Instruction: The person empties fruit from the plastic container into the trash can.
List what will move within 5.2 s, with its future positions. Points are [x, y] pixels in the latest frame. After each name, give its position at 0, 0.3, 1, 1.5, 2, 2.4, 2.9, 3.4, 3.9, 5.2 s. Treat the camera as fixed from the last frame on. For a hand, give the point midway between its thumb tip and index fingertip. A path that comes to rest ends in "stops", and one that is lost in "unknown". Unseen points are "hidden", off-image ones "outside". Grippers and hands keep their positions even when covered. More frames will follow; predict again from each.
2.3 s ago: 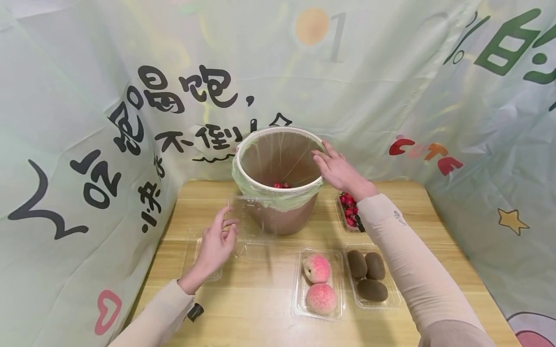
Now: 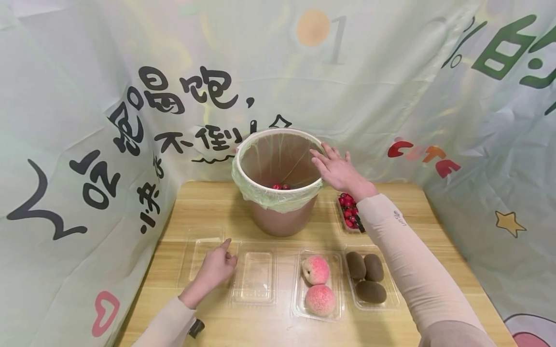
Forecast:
clear plastic peach container: [318, 286] [318, 286] [318, 286] [318, 286] [318, 286] [319, 286] [317, 288] [310, 289] [301, 281] [279, 207]
pink peach with stem: [316, 270] [316, 270] [316, 270] [316, 270] [316, 270] [316, 270] [315, 274] [309, 273] [301, 261] [272, 191]
pink peach: [321, 301] [321, 301] [321, 301] [321, 301] [321, 301] [320, 300] [317, 304] [311, 304] [302, 297] [280, 226]
left hand: [237, 249] [252, 246] [288, 254] [298, 263] [300, 269] [303, 270] [303, 274] [297, 273] [286, 260] [262, 198]

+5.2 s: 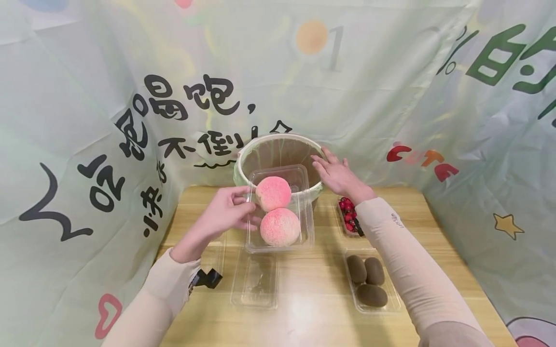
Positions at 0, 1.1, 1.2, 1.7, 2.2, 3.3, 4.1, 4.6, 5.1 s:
clear plastic peach container: [279, 209] [276, 167] [275, 165] [275, 152] [272, 150] [271, 151] [266, 146] [265, 145] [279, 158]
pink peach with stem: [273, 194] [263, 155] [262, 153] [263, 141] [262, 136] [282, 150] hidden hidden hidden
pink peach: [281, 227] [277, 177] [276, 175] [277, 166] [274, 162] [270, 166] hidden hidden hidden
left hand: [263, 201] [256, 162] [255, 159] [257, 147] [251, 141] [248, 139] [245, 138] [246, 138] [256, 149]

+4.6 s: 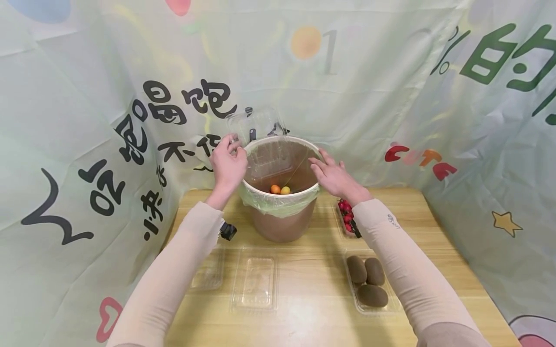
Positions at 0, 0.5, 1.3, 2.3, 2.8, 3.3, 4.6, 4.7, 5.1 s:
clear plastic peach container: [261, 147] [274, 159] [285, 196] [297, 241] [306, 263] [309, 270] [309, 281] stops
left hand: [243, 141] [253, 151] [267, 188] [282, 227] [290, 250] [293, 259] [293, 263] stops

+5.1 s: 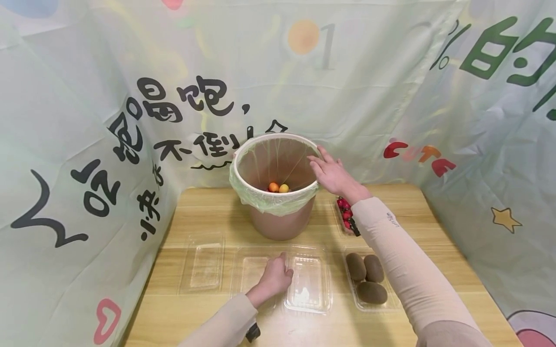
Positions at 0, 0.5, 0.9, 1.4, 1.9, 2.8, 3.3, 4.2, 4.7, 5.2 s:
left hand: [292, 263] [287, 256] [247, 218] [221, 167] [244, 149] [251, 153] unknown
right hand: [315, 159] [315, 158] [318, 152] [346, 161] [373, 174] [381, 197] [381, 209] [379, 218] stops

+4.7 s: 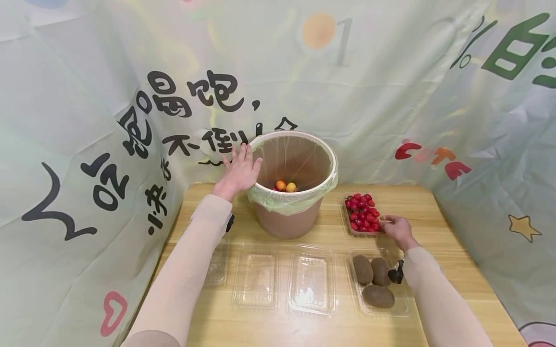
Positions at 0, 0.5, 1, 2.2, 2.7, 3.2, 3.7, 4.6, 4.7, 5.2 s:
clear plastic berry container: [362, 216] [362, 214] [365, 204] [362, 164] [358, 146] [343, 135] [329, 138] [317, 145] stops
bunch of red cherries and berries: [362, 213] [362, 210] [365, 200] [362, 160] [358, 142] [342, 132] [329, 134] [316, 143] stops
right hand: [389, 222] [389, 219] [392, 209] [388, 167] [386, 147] [373, 137] [363, 132] [350, 131] stops

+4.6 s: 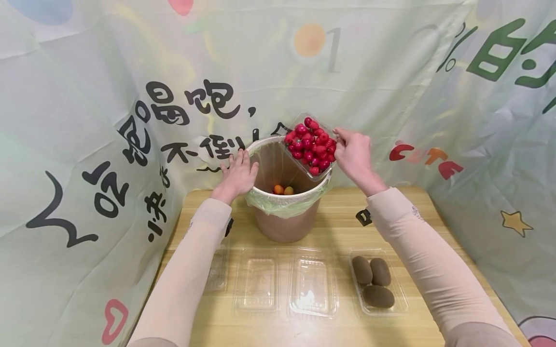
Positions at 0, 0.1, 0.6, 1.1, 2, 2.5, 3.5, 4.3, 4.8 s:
clear plastic berry container: [310, 147] [310, 147] [309, 148] [309, 147] [308, 142] [304, 142] [303, 147] [344, 129] [365, 146]
bunch of red cherries and berries: [310, 146] [310, 146] [309, 148] [309, 147] [307, 153] [308, 153] [273, 192] stops
small red berry: hidden hidden hidden hidden [318, 247] [307, 268] stops
right hand: [343, 133] [343, 133] [340, 132] [338, 132] [337, 129] [332, 133] [329, 131] [380, 129] [397, 159]

